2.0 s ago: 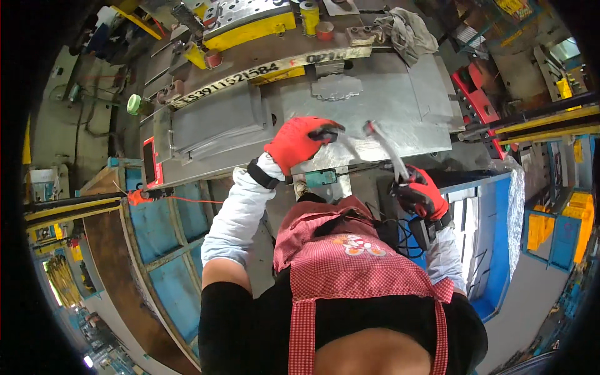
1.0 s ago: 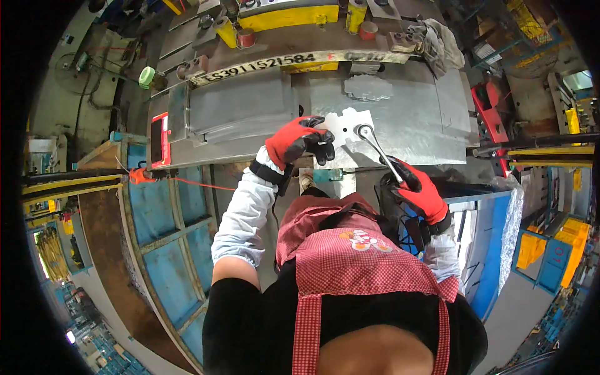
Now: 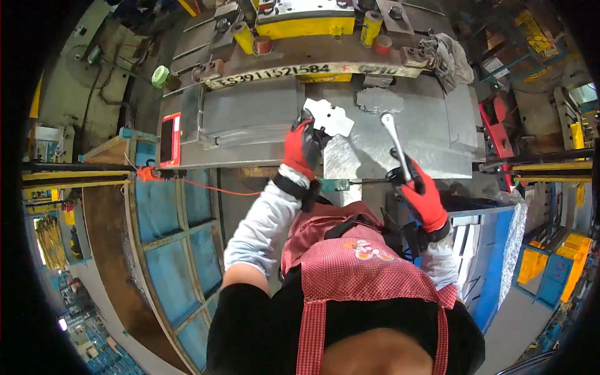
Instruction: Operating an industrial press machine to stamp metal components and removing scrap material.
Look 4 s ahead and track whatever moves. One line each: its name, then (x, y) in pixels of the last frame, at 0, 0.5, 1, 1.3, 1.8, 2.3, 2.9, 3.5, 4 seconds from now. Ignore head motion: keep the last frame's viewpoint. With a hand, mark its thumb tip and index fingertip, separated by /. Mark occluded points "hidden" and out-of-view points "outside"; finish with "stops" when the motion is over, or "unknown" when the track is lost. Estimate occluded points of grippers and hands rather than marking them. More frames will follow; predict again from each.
metal magnetic pickup tool: (398, 147) (387, 148) (403, 118) (390, 125) (311, 87) (320, 118) (353, 76) (348, 67) (435, 130)
rectangular metal sheet: (249, 107) (249, 107) (249, 107) (249, 107) (249, 107) (254, 118) (314, 28) (307, 19) (307, 19)
stamped metal plate: (329, 118) (368, 114) (377, 99) stops
left hand: (319, 121)/(324, 114) (319, 138)/(319, 122) (286, 174)/(288, 164) (272, 186)/(274, 178) (265, 178)/(266, 166) (266, 141)/(266, 128) (297, 30)/(296, 32) (292, 47)/(314, 49) (289, 42)/(308, 43)
right hand: (400, 191)/(402, 158) (391, 182)/(392, 157) (408, 137)/(404, 129) (398, 165)/(394, 134) (328, 107)/(325, 95) (344, 147)/(338, 128) (367, 117)/(359, 98) (363, 104)/(356, 93) (422, 146)/(425, 137)

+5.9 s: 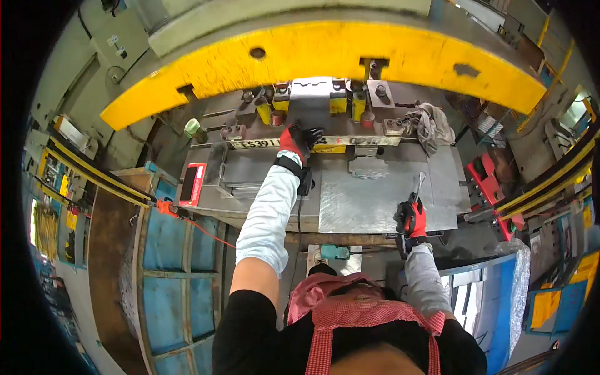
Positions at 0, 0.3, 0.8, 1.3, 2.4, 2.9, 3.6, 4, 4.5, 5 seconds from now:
metal magnetic pickup tool: (417, 193) (419, 196) (331, 103) (368, 120) (406, 196) (405, 198) (407, 197) (407, 196) (401, 188) (332, 80)
stamped metal plate: hidden hidden hidden (355, 99) (369, 168) (369, 168) (369, 168) (369, 168) (369, 168) hidden
left hand: (294, 119)/(308, 120) (297, 119)/(307, 117) (294, 123)/(310, 124) (298, 126)/(315, 130) (281, 223)/(278, 206) (282, 223)/(278, 209) (283, 222)/(278, 209) (281, 222)/(278, 207) (283, 221)/(280, 207) (305, 142)/(314, 144)
right hand: (407, 203)/(409, 206) (406, 205)/(407, 205) (338, 125)/(336, 116) (373, 147)/(370, 135) (400, 213)/(399, 211) (401, 213)/(400, 207) (400, 213)/(400, 207) (400, 213)/(401, 203) (394, 214)/(403, 196) (324, 89)/(322, 92)

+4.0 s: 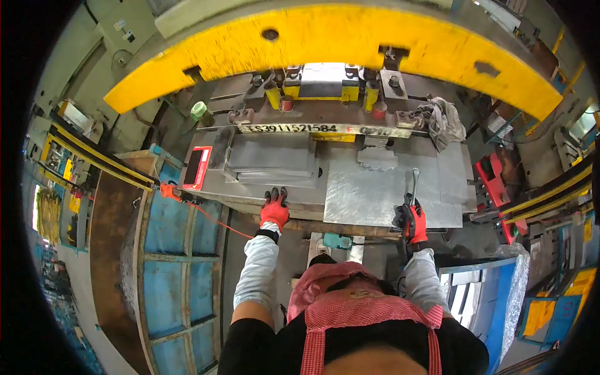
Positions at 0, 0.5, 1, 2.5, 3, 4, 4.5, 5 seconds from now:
metal magnetic pickup tool: (414, 189) (409, 181) (345, 66) (351, 144) (342, 84) (419, 190) stops
rectangular metal sheet: (322, 75) (322, 75) (322, 75) (320, 140) (320, 80) stops
left hand: (285, 208)/(284, 193) (288, 208)/(286, 193) (314, 128)/(323, 130) (280, 100)/(296, 96) (301, 109)/(321, 107) (298, 106)/(313, 106) stops
right hand: (406, 206)/(408, 196) (401, 207)/(411, 189) (337, 75)/(334, 78) (363, 169)/(360, 151) (345, 98)/(342, 96) (414, 201)/(412, 197) stops

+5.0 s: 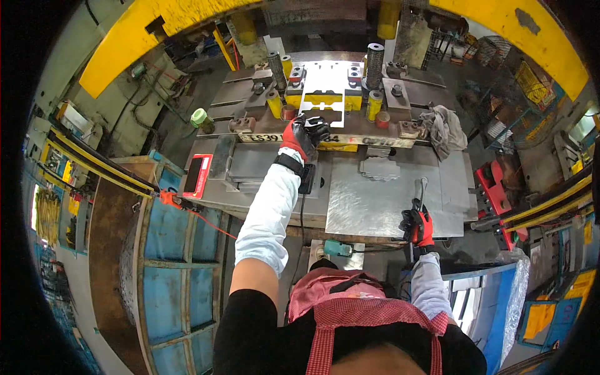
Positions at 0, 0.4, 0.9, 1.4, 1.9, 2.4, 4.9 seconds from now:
metal magnetic pickup tool: (421, 198) (421, 200) (421, 199) (397, 157) (343, 81) hidden (363, 206)
rectangular metal sheet: (324, 92) (324, 92) (324, 92) (324, 91) (323, 95) (284, 188) hidden
rectangular metal sheet: (261, 161) (261, 161) (261, 161) (261, 161) (261, 161) (261, 161) (322, 137)
left hand: (301, 115)/(316, 115) (301, 114)/(317, 113) (299, 114)/(313, 112) (302, 116)/(319, 116) (298, 123)/(313, 122) (251, 232)/(245, 219) (298, 156)/(299, 150)
right hand: (414, 211)/(415, 204) (414, 212)/(416, 203) (414, 211)/(415, 202) (392, 183)/(398, 164) (348, 100)/(339, 95) (402, 205)/(398, 197) (371, 236)/(368, 214)

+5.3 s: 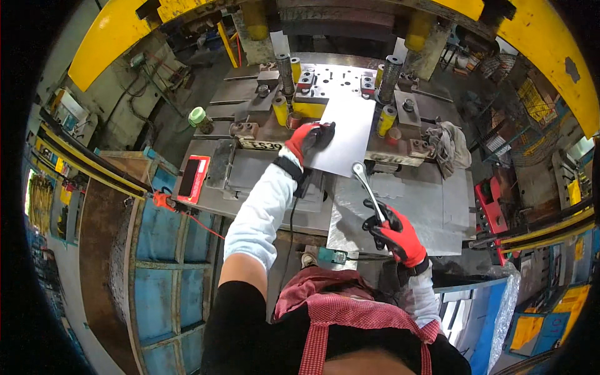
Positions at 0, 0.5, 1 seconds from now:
metal magnetic pickup tool: (371, 195) (356, 174) (355, 159)
rectangular metal sheet: (342, 134) (337, 114) (336, 104)
left hand: (318, 127)/(329, 127) (323, 112)/(326, 117) (311, 130)/(331, 130)
right hand: (376, 231)/(371, 209) (360, 208)/(358, 186) (363, 186)/(359, 171)

